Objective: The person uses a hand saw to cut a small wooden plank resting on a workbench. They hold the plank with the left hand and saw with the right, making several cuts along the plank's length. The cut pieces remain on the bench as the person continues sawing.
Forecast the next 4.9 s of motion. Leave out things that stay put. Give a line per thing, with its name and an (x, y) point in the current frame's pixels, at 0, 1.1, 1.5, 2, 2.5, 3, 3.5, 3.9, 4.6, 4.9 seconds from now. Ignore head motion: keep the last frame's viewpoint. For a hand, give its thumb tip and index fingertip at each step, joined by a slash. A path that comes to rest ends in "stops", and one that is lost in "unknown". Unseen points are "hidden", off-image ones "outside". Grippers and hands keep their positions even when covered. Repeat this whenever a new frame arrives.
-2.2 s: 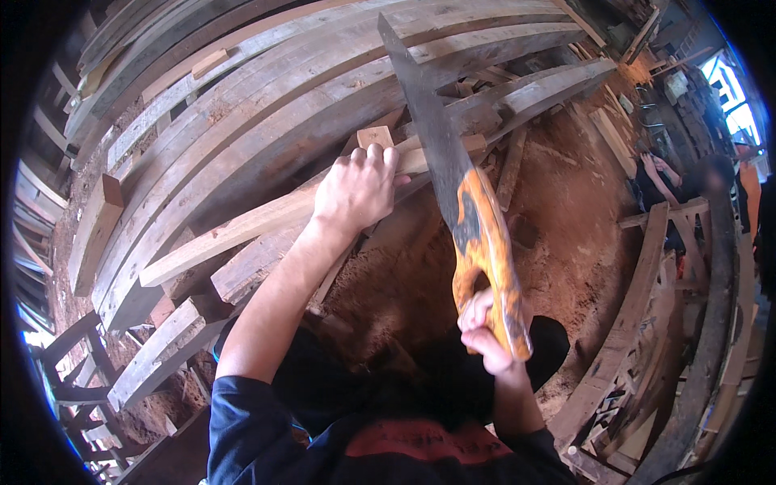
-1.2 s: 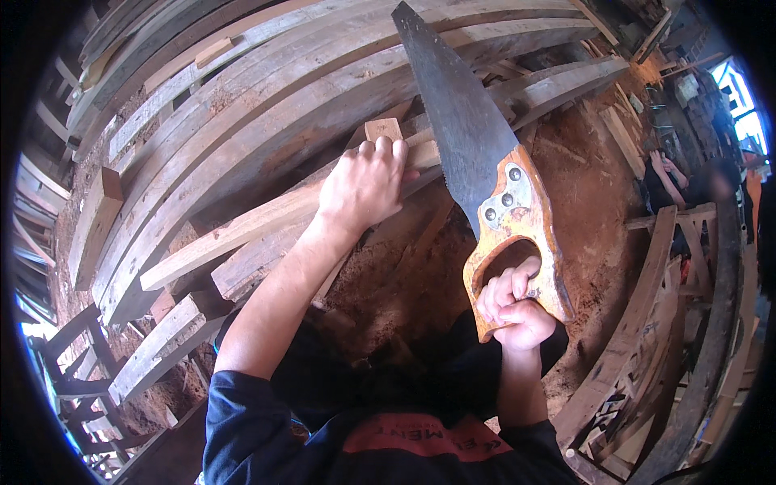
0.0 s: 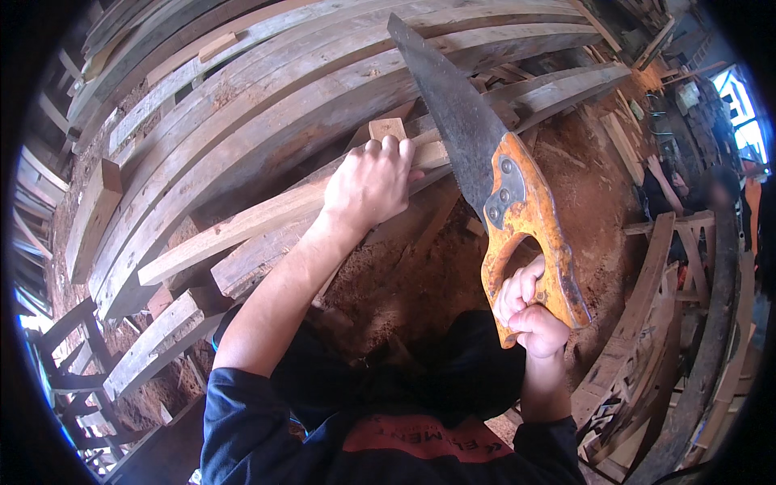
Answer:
hand saw with orange handle: (497, 179) (481, 208) (477, 188) (470, 172) (471, 171) (469, 176) (465, 143) (468, 149) (502, 160) (473, 167)
right hand: (512, 321)/(528, 291) (483, 348)/(498, 329) (477, 331)/(491, 318) (469, 313)/(478, 295) (463, 317)/(475, 303) (463, 307)/(472, 293) (455, 286)/(467, 266) (457, 287)/(468, 274) (494, 317)/(515, 292) (471, 321)/(485, 296)

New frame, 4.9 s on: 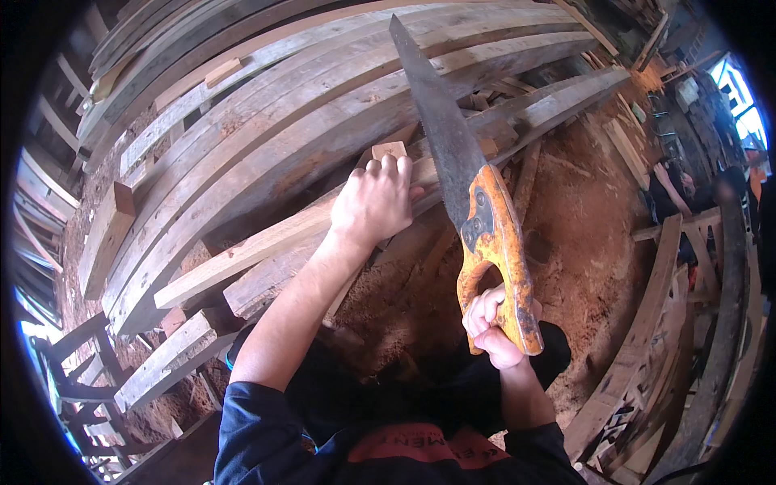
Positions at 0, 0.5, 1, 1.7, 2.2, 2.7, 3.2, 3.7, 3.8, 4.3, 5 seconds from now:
hand saw with orange handle: (472, 188) (478, 185) (474, 188) (470, 189) (474, 188) (473, 188) (482, 187) (479, 188) (478, 187) (474, 190) (468, 204)
right hand: (474, 338)/(487, 314) (476, 337)/(492, 314) (474, 340)/(487, 317) (469, 337)/(480, 320) (471, 335)/(485, 314) (470, 333)/(484, 312) (494, 304)/(497, 297) (490, 310)/(489, 305) (487, 309)/(486, 308) (476, 309)/(480, 312) (453, 313)/(466, 316)

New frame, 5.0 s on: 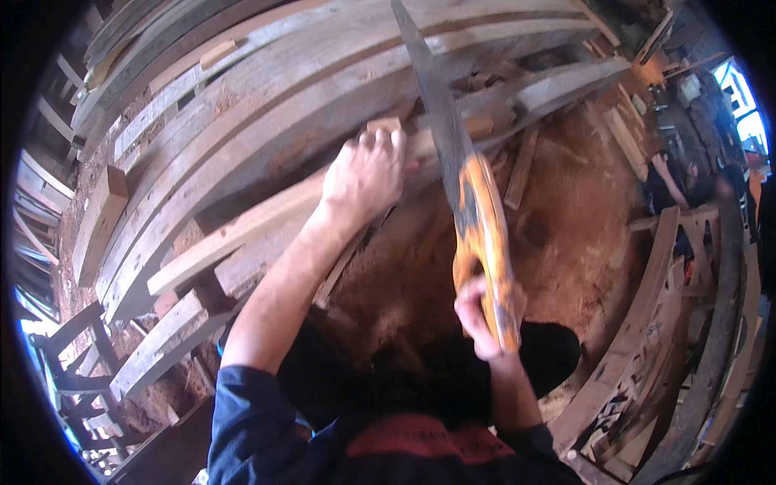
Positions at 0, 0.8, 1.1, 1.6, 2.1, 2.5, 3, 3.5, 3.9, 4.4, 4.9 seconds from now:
hand saw with orange handle: (463, 179) (456, 131) (462, 166) (481, 164) (464, 175) stops
right hand: (447, 290)/(461, 294) (446, 247)/(459, 255) (450, 290)/(468, 290) (493, 279)/(496, 277) (471, 304)/(478, 309) (452, 310)/(466, 310) (463, 306)/(472, 310) (460, 307)/(471, 308) (456, 309)/(471, 302) (454, 309)/(468, 302) (458, 308)/(467, 308)

